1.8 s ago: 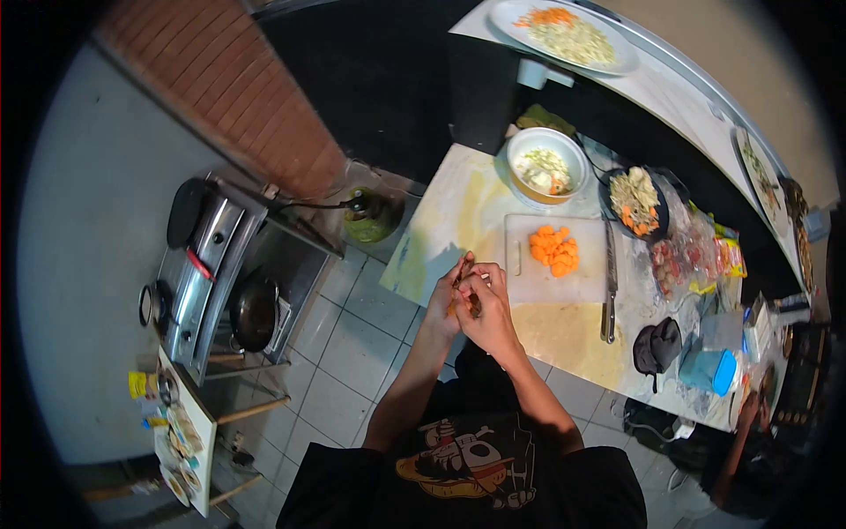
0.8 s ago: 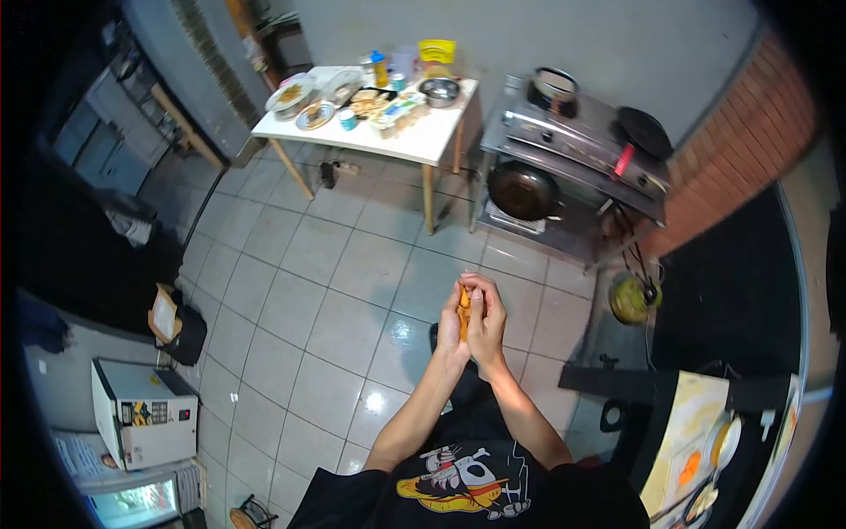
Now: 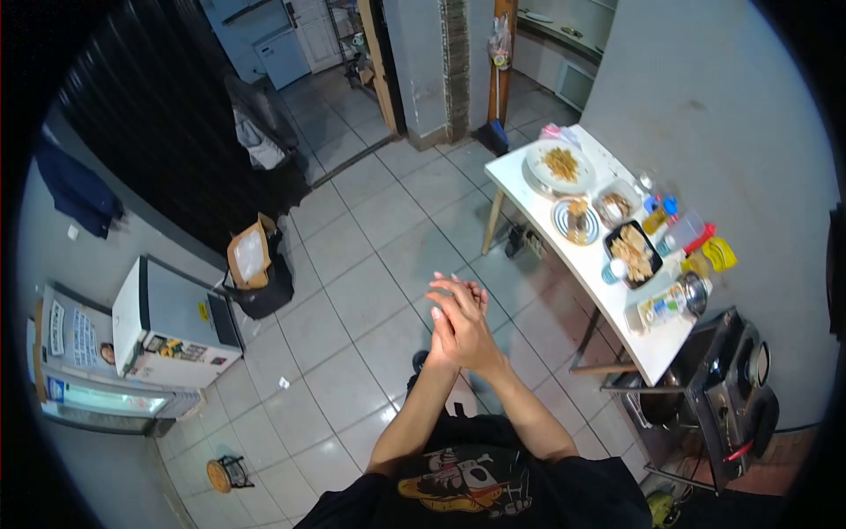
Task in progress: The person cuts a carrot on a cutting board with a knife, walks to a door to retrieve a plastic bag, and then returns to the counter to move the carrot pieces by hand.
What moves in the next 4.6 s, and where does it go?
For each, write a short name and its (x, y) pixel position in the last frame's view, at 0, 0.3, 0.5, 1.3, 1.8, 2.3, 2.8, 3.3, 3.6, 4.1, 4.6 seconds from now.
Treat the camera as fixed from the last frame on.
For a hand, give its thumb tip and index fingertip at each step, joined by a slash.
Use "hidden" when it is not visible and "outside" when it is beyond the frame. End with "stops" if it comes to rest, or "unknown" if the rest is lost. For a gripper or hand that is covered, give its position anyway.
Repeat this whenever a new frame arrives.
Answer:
handful of carrot peels: hidden hidden hidden hidden (470, 29) (478, 30) (490, 30) (502, 30) (502, 30) hidden hidden
left hand: (441, 285)/(456, 279) (442, 210)/(437, 199) (417, 138)/(425, 130) (469, 54)/(475, 53) (476, 27)/(478, 25) (484, 26)/(487, 28) (506, 40)/(507, 41) (505, 33)/(508, 37) (501, 35)/(504, 35) (491, 16)/(494, 19) (502, 94)/(509, 117)
right hand: (440, 307)/(434, 290) (412, 188)/(410, 179) (416, 132)/(417, 123) (469, 36)/(471, 37) (495, 34)/(495, 38) (502, 42)/(503, 47) (508, 40)/(508, 43) (506, 41)/(506, 43) (502, 43)/(500, 46) (501, 66)/(496, 69) (490, 93)/(506, 104)

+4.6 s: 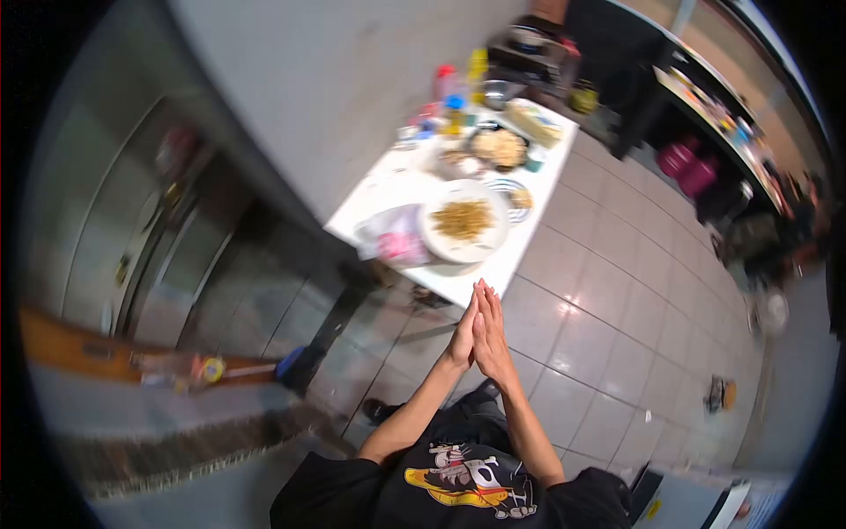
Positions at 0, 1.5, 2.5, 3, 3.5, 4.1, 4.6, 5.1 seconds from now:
left hand: (471, 294)/(483, 281) (681, 97)/(679, 102) (686, 90)/(684, 88) (693, 100)/(687, 88) (694, 103)/(691, 93) stops
right hand: (475, 314)/(476, 286) (692, 105)/(687, 105) (703, 110)/(704, 110) (703, 117)/(705, 116) stops

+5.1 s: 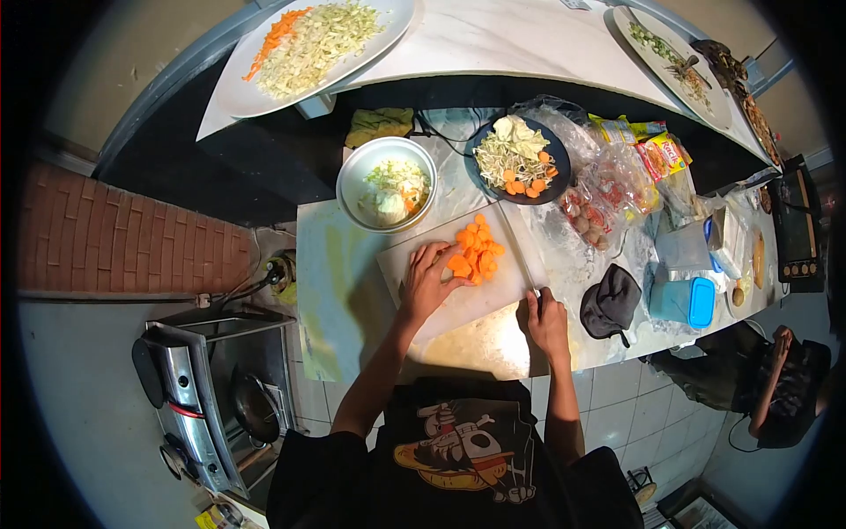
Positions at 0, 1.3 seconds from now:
left hand: (467, 283)/(460, 242) (490, 244)/(484, 233)

